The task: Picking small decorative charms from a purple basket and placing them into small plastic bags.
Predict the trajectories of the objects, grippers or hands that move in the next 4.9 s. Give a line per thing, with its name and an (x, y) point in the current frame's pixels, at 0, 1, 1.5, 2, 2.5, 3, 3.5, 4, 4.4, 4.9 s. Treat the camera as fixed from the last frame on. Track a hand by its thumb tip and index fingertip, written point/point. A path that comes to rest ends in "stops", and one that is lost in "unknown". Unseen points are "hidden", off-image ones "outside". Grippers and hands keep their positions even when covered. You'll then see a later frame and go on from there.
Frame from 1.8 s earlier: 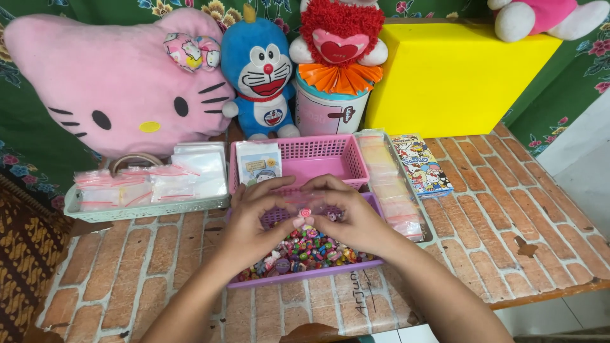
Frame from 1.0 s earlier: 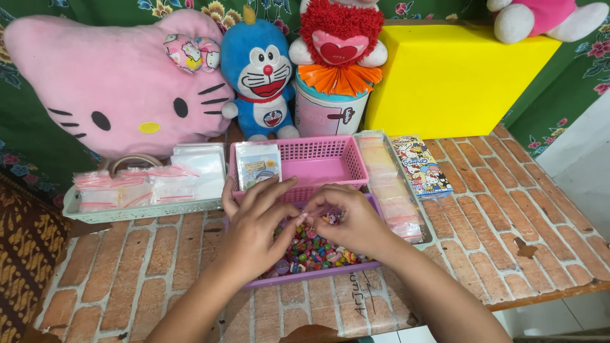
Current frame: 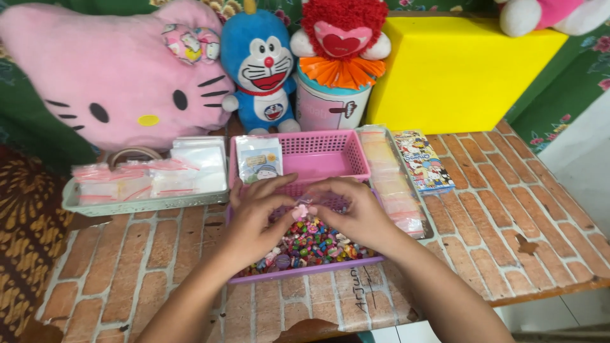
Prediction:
left hand: (297, 216)/(295, 210) (300, 222)/(298, 212) (302, 219)/(296, 210) (300, 225)/(296, 212) (306, 225)/(298, 206) (296, 215)/(294, 208) (296, 217)/(294, 207) (302, 218)/(296, 210) stops
right hand: (312, 209)/(305, 192) (316, 204)/(313, 180) (312, 212)/(311, 175) (314, 208)/(313, 166) (312, 212)/(312, 173) (307, 210)/(309, 205) (311, 207)/(306, 203) stops

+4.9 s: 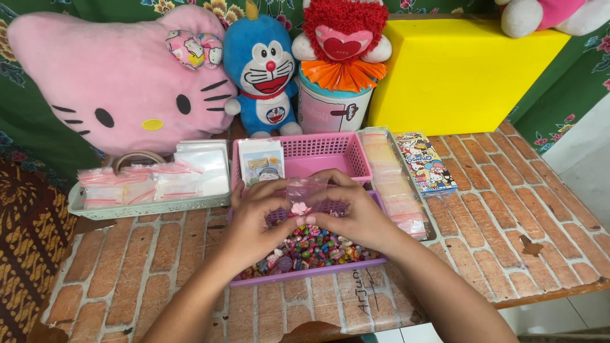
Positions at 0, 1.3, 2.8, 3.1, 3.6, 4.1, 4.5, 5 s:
small clear zip bag with pink charms: (303, 198) (307, 195) (299, 212) (301, 212) (299, 214) (301, 216) (301, 219) (301, 222)
left hand: (301, 223)/(293, 214) (295, 214)/(293, 211) (290, 204)/(291, 205) (291, 208)/(292, 206) (288, 205)/(289, 207) (291, 211)/(291, 212) (293, 215)/(293, 215) (293, 218)/(294, 220)
right hand: (307, 217)/(304, 205) (309, 206)/(303, 203) (315, 202)/(312, 202) (316, 201)/(315, 203) (314, 207)/(313, 206) (312, 209)/(312, 206) (308, 215)/(308, 211) (308, 215)/(308, 215)

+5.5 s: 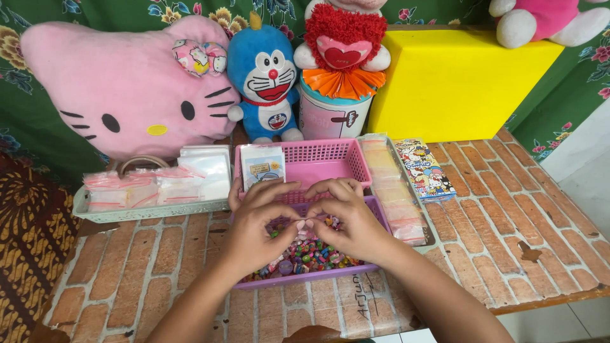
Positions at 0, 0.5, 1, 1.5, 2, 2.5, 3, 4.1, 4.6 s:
small clear zip bag with pink charms: (303, 228) (303, 227) (303, 223) (304, 219) (301, 219) (301, 219) (303, 217) (304, 201) (307, 210)
left hand: (299, 225)/(299, 223) (295, 219)/(296, 218) (293, 216)/(293, 216) (295, 216)/(293, 216) (290, 211)/(288, 212) (291, 211)/(290, 213) (301, 227)/(296, 221) (301, 225)/(293, 215) (297, 224)/(293, 218)
right hand: (308, 221)/(308, 219) (308, 221)/(308, 215) (312, 214)/(312, 210) (312, 210)/(310, 208) (315, 212)/(318, 210) (317, 210)/(316, 204) (316, 210)/(315, 208) (308, 222)/(309, 215) (308, 219)/(309, 202)

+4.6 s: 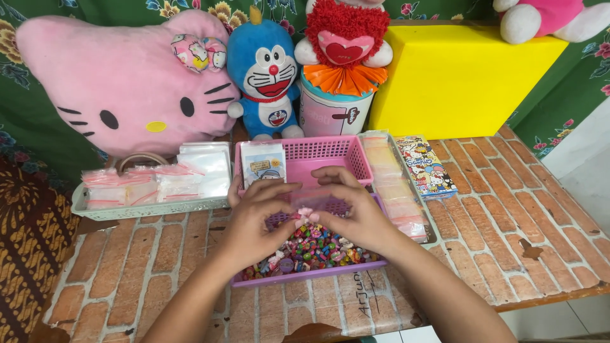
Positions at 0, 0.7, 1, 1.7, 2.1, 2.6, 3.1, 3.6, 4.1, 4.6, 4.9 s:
small clear zip bag with pink charms: (308, 207) (306, 214) (300, 214) (302, 159) (301, 160) (300, 156) stops
left hand: (298, 221)/(294, 215) (302, 220)/(296, 216) (295, 218)/(292, 213) (243, 187)/(241, 180) (245, 187)/(243, 180) (247, 187)/(244, 181) (246, 188)/(243, 180) (248, 188)/(245, 180) (247, 189)/(244, 181) (249, 189)/(248, 182) (255, 194)/(256, 187)
right hand: (309, 217)/(309, 199) (309, 217)/(304, 208) (311, 206)/(309, 202) (310, 152)/(306, 146) (305, 154)/(302, 151) (306, 148)/(303, 141) (298, 142)/(298, 139) (300, 140)/(297, 138) (299, 140)/(296, 138) (315, 156)/(308, 149) (362, 173)/(353, 166)

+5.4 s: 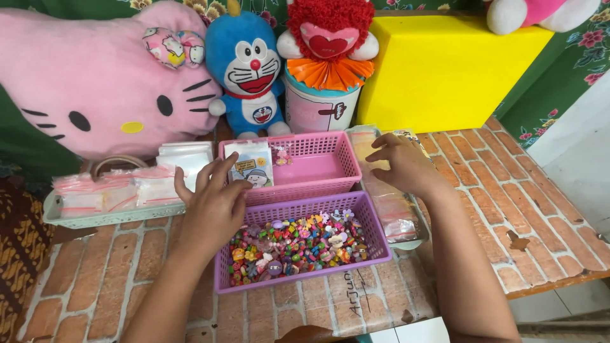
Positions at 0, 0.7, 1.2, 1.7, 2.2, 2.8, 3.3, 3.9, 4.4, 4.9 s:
small empty clear zip bag: hidden hidden hidden (387, 188) (385, 181) (305, 208) (288, 211) (294, 228) (290, 218) (291, 221)
left hand: (241, 196)/(248, 190) (235, 202)/(249, 191) (244, 199)/(249, 190) (245, 198)/(249, 190) (247, 199)/(250, 189) (292, 228)/(284, 202) (269, 206)/(272, 204) (287, 219)/(284, 215) (275, 219)/(276, 217) (277, 222)/(279, 220)
right hand: (377, 172)/(369, 163) (372, 159)/(370, 156) (377, 163)/(375, 162) (385, 188)/(380, 185) (384, 172)/(382, 166) (320, 204)/(322, 203) (308, 206)/(308, 203) (300, 223)/(300, 218) (300, 219)/(293, 205) (301, 214)/(301, 213)

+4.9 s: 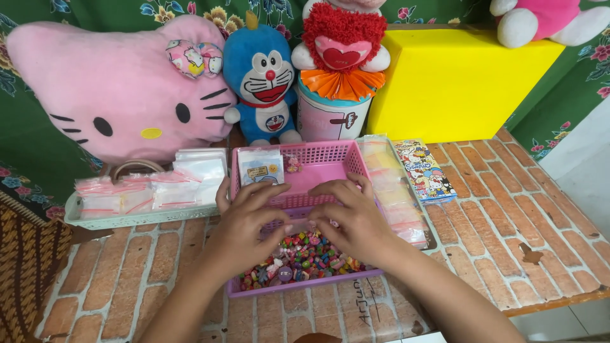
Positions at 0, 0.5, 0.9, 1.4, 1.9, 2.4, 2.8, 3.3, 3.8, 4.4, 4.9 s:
small empty clear zip bag: (300, 226) (297, 221) (298, 217) (297, 221) (294, 222) (297, 222) (289, 224) (289, 244) (288, 240) (294, 239) (296, 244)
left hand: (287, 226)/(288, 224) (289, 228)/(285, 229) (292, 231)/(285, 233) (296, 226)/(293, 227) (292, 226)/(285, 229) (292, 227)/(286, 229) (306, 246)/(303, 202) (306, 277)/(313, 230) (308, 272)/(307, 224) (313, 256)/(299, 220) (318, 260)/(300, 221)
right hand: (311, 219)/(310, 218) (308, 223)/(306, 219) (307, 226)/(310, 225) (307, 224)/(307, 221) (307, 225)/(306, 221) (309, 224)/(311, 223) (309, 228)/(311, 227) (308, 240)/(308, 243) (309, 243)/(304, 237) (301, 248)/(301, 234) (300, 248)/(305, 240)

